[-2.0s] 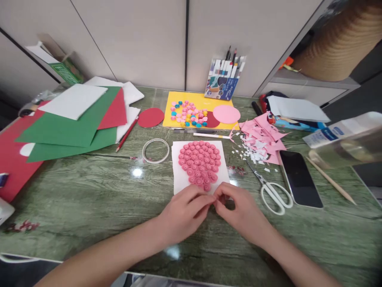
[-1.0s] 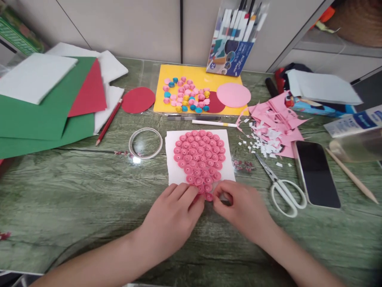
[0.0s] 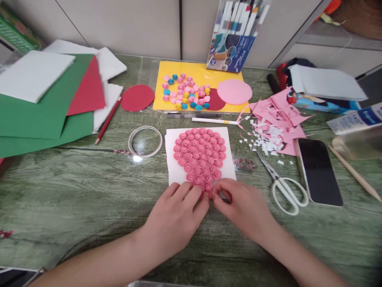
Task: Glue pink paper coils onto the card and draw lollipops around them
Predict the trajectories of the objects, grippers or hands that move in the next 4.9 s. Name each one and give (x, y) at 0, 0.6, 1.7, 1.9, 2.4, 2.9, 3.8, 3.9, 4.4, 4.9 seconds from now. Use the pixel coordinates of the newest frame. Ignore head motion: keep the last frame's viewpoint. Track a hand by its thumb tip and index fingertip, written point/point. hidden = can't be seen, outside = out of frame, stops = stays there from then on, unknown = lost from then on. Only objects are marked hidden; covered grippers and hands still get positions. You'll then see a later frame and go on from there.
thin white tape roll: (145, 142) (145, 142) (145, 142) (145, 142) (143, 142) (178, 157) (191, 180) (192, 181) (192, 185) (194, 194)
pink paper coil: (205, 194) (199, 196) (193, 197) stops
left hand: (196, 206)/(205, 197) (191, 209)/(210, 195) (180, 194)/(212, 188) (158, 159)/(169, 144) (153, 153)/(153, 153) (184, 174)/(183, 173) (201, 207)/(200, 207) (201, 207)/(199, 210) (203, 206)/(196, 210) (207, 217)/(196, 222)
right hand: (216, 196)/(218, 200) (230, 176)/(230, 184) (230, 176)/(228, 183) (224, 184)/(226, 188) (210, 193)/(226, 194) (215, 189)/(228, 190) (231, 202)/(242, 179) (233, 200)/(246, 178) (226, 200)/(240, 179) (225, 207)/(243, 177)

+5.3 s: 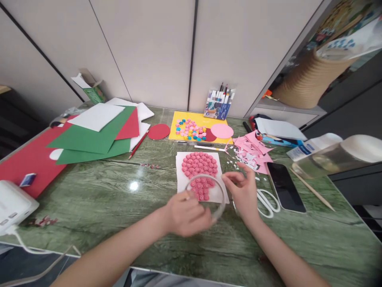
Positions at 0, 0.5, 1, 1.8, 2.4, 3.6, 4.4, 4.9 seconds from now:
thin white tape roll: (206, 199) (166, 162) (163, 163) stops
pink paper coil: hidden hidden hidden hidden (192, 123) (204, 188) stops
left hand: (210, 217)/(203, 219) (178, 169)/(175, 170) (170, 170)/(173, 161) (176, 174)/(180, 164) (177, 174)/(182, 166) (210, 198)/(211, 190) (206, 190)/(206, 185) (207, 190)/(206, 185)
right hand: (224, 177)/(236, 165) (212, 132)/(214, 118) (207, 123)/(207, 106) (197, 123)/(199, 104) (193, 120)/(191, 102) (204, 209)/(207, 188) (220, 202)/(223, 172) (221, 203)/(224, 174)

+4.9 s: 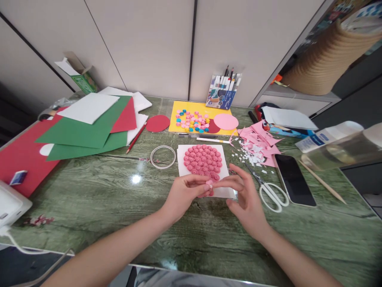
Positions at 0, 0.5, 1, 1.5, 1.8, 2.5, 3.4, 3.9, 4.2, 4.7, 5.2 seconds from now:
pink paper coil: (209, 184) (209, 185) (211, 188) (211, 188) (210, 188) (211, 188) (210, 190) (209, 196) (207, 196) (207, 183) (211, 187)
left hand: (212, 186)/(211, 180) (213, 186)/(211, 181) (212, 186)/(211, 182) (213, 186)/(211, 183) (212, 185)/(210, 182) (212, 185)/(211, 183) (214, 191)/(214, 188) (217, 196)/(214, 188) (215, 196)/(210, 190) (211, 182)/(206, 177) (215, 189)/(209, 183)
right hand: (228, 200)/(231, 169) (227, 198)/(231, 173) (228, 201)/(228, 180) (227, 200)/(228, 180) (228, 199)/(228, 179) (225, 202)/(213, 196) (227, 190)/(221, 176) stops

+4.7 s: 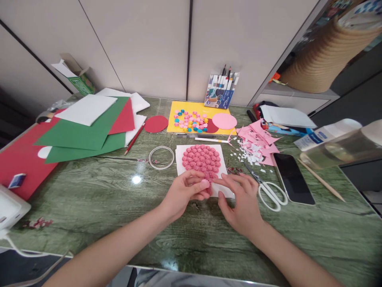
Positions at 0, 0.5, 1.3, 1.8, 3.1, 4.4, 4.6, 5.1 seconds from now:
pink paper coil: (205, 183) (208, 188) (206, 195) (210, 190) (208, 194) stops
left hand: (209, 182)/(204, 178) (212, 190)/(207, 184) (213, 198)/(209, 188) (215, 196)/(216, 186) (214, 200)/(215, 194) (213, 197)/(214, 189) (211, 197)/(214, 190) (215, 199)/(215, 191)
right hand: (223, 191)/(218, 177) (222, 191)/(218, 176) (222, 193)/(219, 177) (221, 196)/(215, 188) (215, 196)/(213, 199) (216, 195)/(214, 194) (216, 194)/(213, 193) (216, 196)/(215, 200)

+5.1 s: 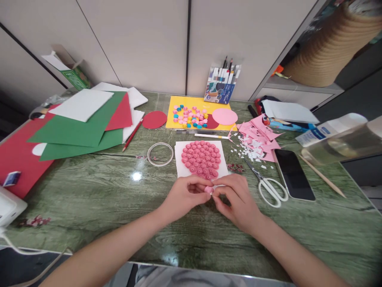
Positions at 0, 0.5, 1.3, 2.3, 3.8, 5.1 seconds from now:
pink paper coil: (209, 190) (207, 186) (214, 191) (210, 179) (209, 176) hidden
left hand: (215, 196)/(215, 188) (213, 192)/(213, 183) (216, 195)/(217, 189) (201, 189)/(211, 184) (202, 187)/(209, 175) (172, 162)/(168, 160)
right hand: (216, 193)/(215, 197) (258, 153)/(257, 152) (223, 191)/(220, 189) (222, 184)/(222, 187) (216, 177)/(220, 187) (212, 182)/(225, 190)

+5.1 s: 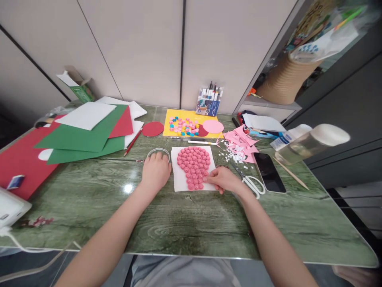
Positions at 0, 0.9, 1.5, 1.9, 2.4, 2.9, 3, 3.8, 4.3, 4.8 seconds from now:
thin white tape roll: (158, 156) (189, 161) (192, 165) (189, 168) (187, 170) (193, 180) (201, 188) (159, 157) stops
left hand: (169, 163)/(166, 162) (192, 175)/(192, 174) (196, 181)/(198, 181) (196, 181)/(192, 186) (196, 180)/(190, 187) (203, 193)/(191, 199) (206, 198)/(193, 201) (163, 165)/(167, 165) (169, 168)/(172, 159) (171, 169)/(174, 161)
right hand: (203, 179)/(214, 185) (212, 171)/(204, 161) (210, 171)/(206, 161) (209, 172)/(207, 166) (206, 175)/(204, 174) (208, 172)/(208, 174) (213, 166)/(213, 168) (195, 120)/(193, 108) (186, 123)/(184, 109) (181, 126)/(177, 110)

